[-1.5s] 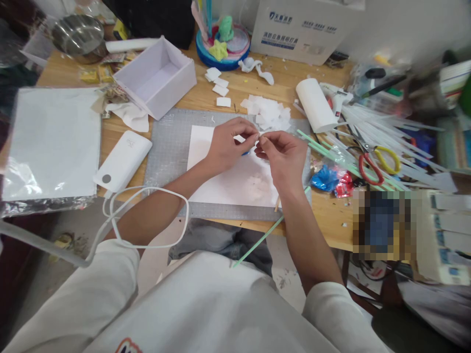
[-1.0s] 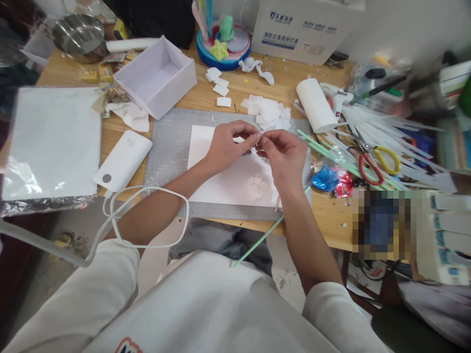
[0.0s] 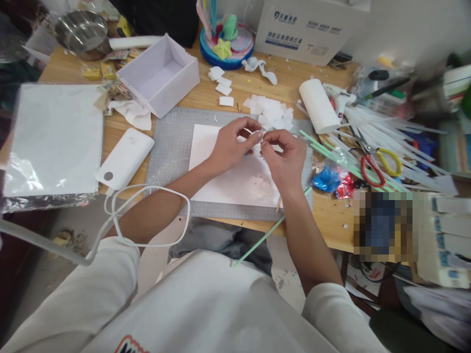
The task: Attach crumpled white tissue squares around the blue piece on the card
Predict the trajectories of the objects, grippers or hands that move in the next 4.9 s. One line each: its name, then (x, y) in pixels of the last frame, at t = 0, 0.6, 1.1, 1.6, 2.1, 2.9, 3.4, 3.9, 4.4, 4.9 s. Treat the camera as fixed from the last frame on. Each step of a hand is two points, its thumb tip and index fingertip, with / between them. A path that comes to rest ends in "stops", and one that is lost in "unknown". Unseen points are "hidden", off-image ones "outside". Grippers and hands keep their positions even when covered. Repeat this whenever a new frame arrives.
left hand: (264, 134)/(259, 131) (256, 134)/(265, 134) (261, 136)/(267, 134) (265, 134)/(266, 138) (262, 134)/(265, 139) (260, 135)/(261, 135) stops

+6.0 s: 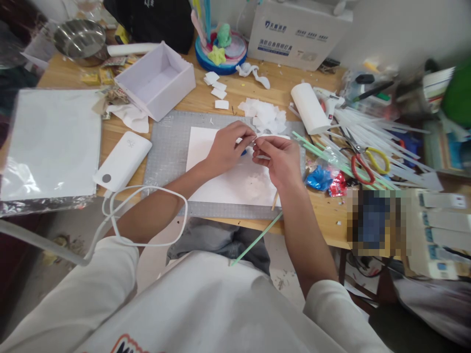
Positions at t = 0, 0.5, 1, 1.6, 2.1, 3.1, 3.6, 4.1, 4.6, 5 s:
left hand: (252, 137)/(254, 142) (252, 139)/(256, 140) (251, 141)/(257, 140) (249, 141)/(258, 140) (250, 143)/(258, 141) (254, 143)/(258, 143) (254, 138)/(254, 142) (251, 134)/(251, 138) (252, 140)/(254, 139) (251, 133)/(250, 133)

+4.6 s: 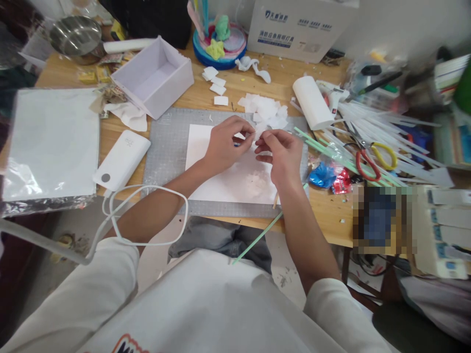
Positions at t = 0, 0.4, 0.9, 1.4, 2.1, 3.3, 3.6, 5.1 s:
small white tissue piece: (258, 132) (256, 134) (257, 132) (247, 121) (255, 132) (255, 132) (257, 134) (259, 135)
left hand: (253, 137)/(254, 135) (251, 129)/(250, 129) (246, 117)/(241, 120) (246, 121)/(242, 124) (254, 136)/(253, 134) (257, 126)/(251, 131) (253, 131)/(253, 129) (256, 138)/(262, 138)
right hand: (261, 131)/(260, 138) (261, 131)/(261, 137) (274, 126)/(272, 131) (282, 111)/(283, 112) (263, 130)/(262, 133) (256, 134)/(256, 135) stops

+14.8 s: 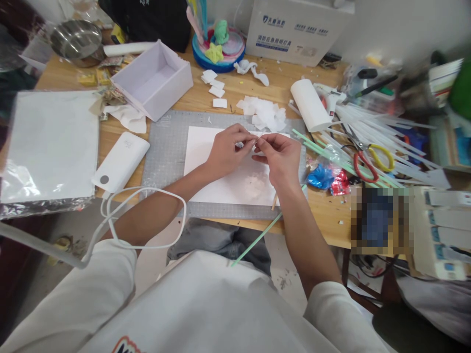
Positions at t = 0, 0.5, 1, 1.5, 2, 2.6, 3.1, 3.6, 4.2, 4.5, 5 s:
small white tissue piece: (256, 138) (257, 140) (254, 140) (256, 140) (255, 141) (256, 139) (255, 139) (256, 138) (252, 152) (252, 155) (265, 137)
left hand: (253, 142)/(259, 141) (254, 141)/(257, 143) (251, 142)/(254, 144) (252, 142)/(255, 145) (251, 141)/(253, 144) (253, 139)/(254, 144) (250, 137)/(251, 141) (253, 135)/(254, 140) (234, 120)/(240, 117) (236, 124)/(243, 121) (261, 144)/(260, 143)
right hand: (256, 139)/(258, 142) (257, 142)/(255, 144) (257, 143)/(253, 146) (257, 142)/(254, 145) (256, 142)/(254, 145) (257, 141)/(256, 144) (256, 140)/(256, 144) (261, 135)/(264, 131) (250, 154)/(253, 153) (251, 155)/(251, 156) (262, 133)/(269, 138)

